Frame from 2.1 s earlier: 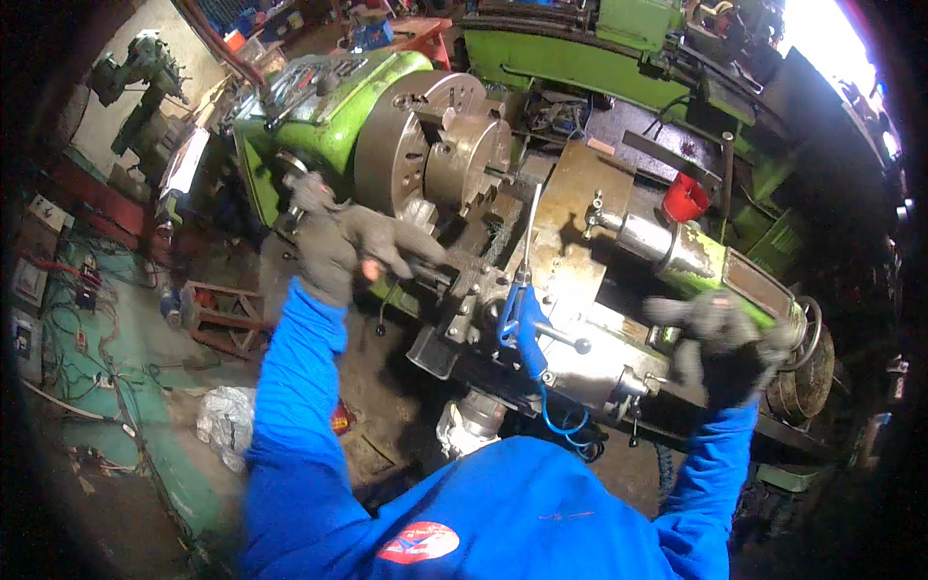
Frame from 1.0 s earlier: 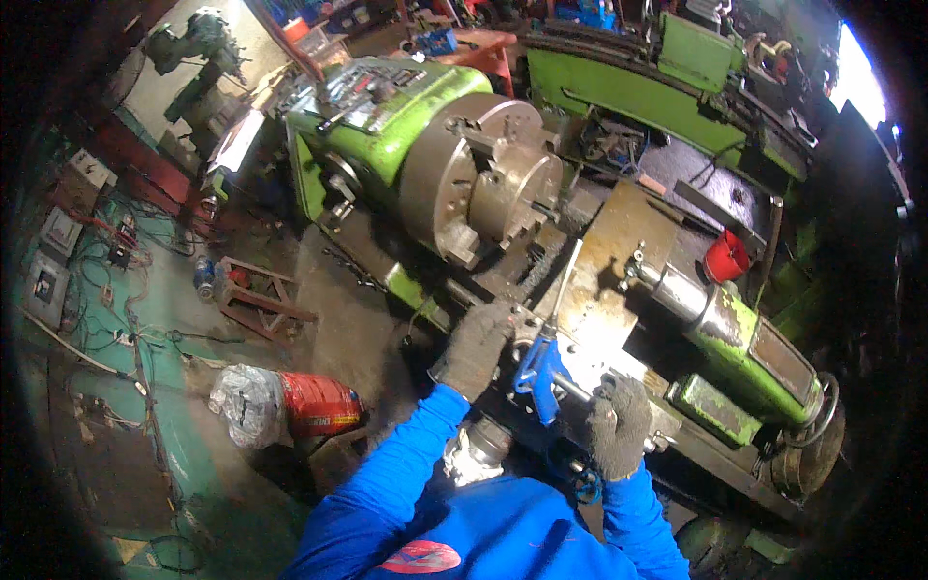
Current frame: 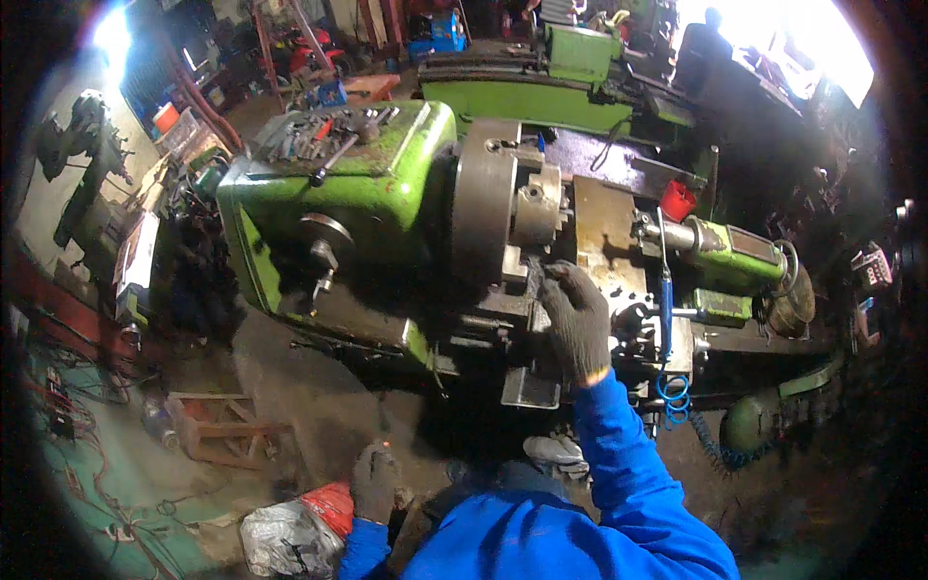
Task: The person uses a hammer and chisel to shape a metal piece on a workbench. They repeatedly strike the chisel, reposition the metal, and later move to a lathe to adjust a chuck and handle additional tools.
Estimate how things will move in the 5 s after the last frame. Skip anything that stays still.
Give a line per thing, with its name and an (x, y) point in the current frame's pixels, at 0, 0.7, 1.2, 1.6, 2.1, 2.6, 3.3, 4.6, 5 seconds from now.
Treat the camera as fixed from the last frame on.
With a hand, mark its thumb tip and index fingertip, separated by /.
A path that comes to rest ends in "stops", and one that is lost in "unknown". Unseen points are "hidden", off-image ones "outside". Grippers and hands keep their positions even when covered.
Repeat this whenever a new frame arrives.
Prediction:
round steel lathe chuck: (503, 207) (496, 195) (502, 189) (507, 192) (511, 182) (506, 181) (507, 185) (459, 153) (459, 153)
left hand: (384, 451)/(390, 446) (358, 402)/(357, 390) (418, 311)/(420, 289) (424, 290)/(422, 260) (515, 217)/(498, 157) (498, 259)/(477, 199) (394, 314)/(380, 280) (291, 236)/(298, 219) (309, 191)/(304, 162)
right hand: (553, 288)/(555, 268) (498, 158)/(524, 153) (497, 212)/(525, 181) (520, 248)/(534, 230) (558, 286)/(567, 262) (558, 186)/(575, 169) (528, 175)/(533, 167) (401, 208)/(410, 196) (399, 170)/(402, 159)

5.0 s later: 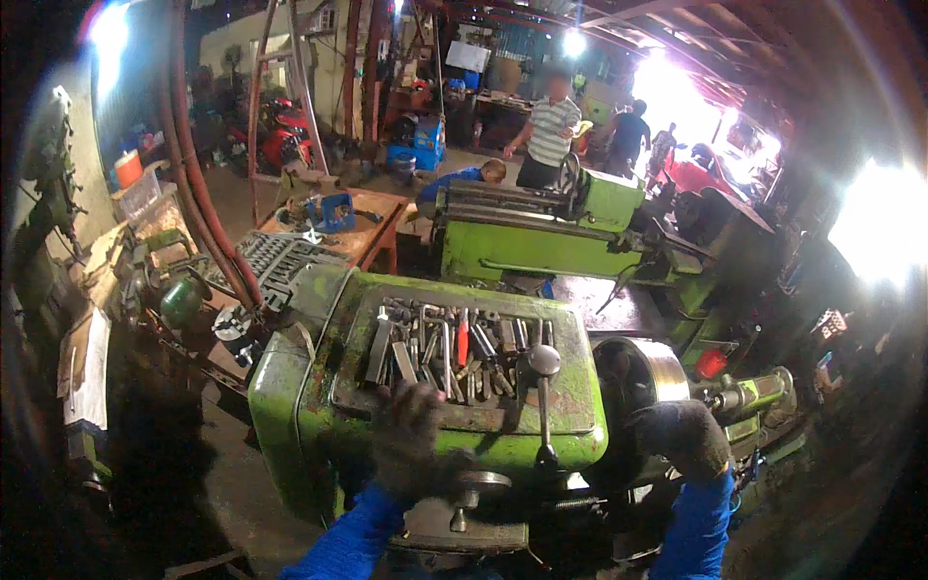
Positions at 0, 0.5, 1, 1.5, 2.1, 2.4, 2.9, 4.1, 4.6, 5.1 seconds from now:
left hand: (473, 452)/(439, 400) (307, 417)/(319, 405) (198, 362)/(210, 362) (210, 437)/(220, 444) (179, 373)/(185, 370) (157, 333)/(159, 334) (162, 338)/(165, 333) (175, 226)/(185, 247) (168, 179)/(168, 203) (211, 199)/(215, 200)
right hand: (640, 442)/(631, 426) (565, 472)/(560, 446) (556, 526)/(564, 516) (282, 509)/(298, 498) (175, 362)/(191, 360) (189, 275)/(209, 267) (223, 290)/(223, 290) (238, 198)/(237, 210) (244, 224)/(252, 228) (260, 249)/(276, 246)

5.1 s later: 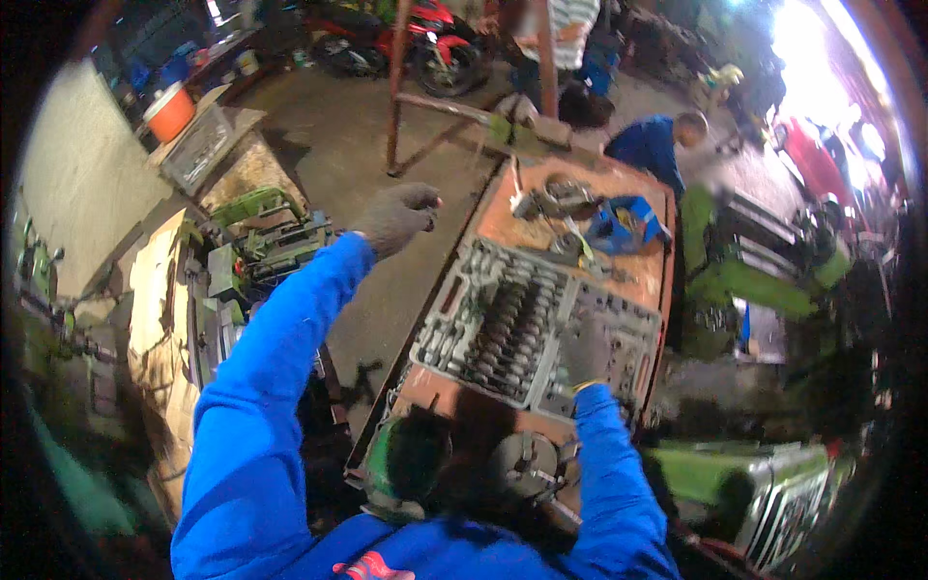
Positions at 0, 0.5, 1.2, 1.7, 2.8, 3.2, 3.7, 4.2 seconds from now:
left hand: (447, 217)/(444, 210) (440, 185)/(431, 179) (459, 119)/(443, 111) (444, 95)/(432, 94) outside/(502, 576) outside outside outside
right hand: (566, 327)/(586, 315) (526, 349)/(560, 329) (529, 353)/(557, 329) (525, 359)/(556, 334) outside outside outside outside

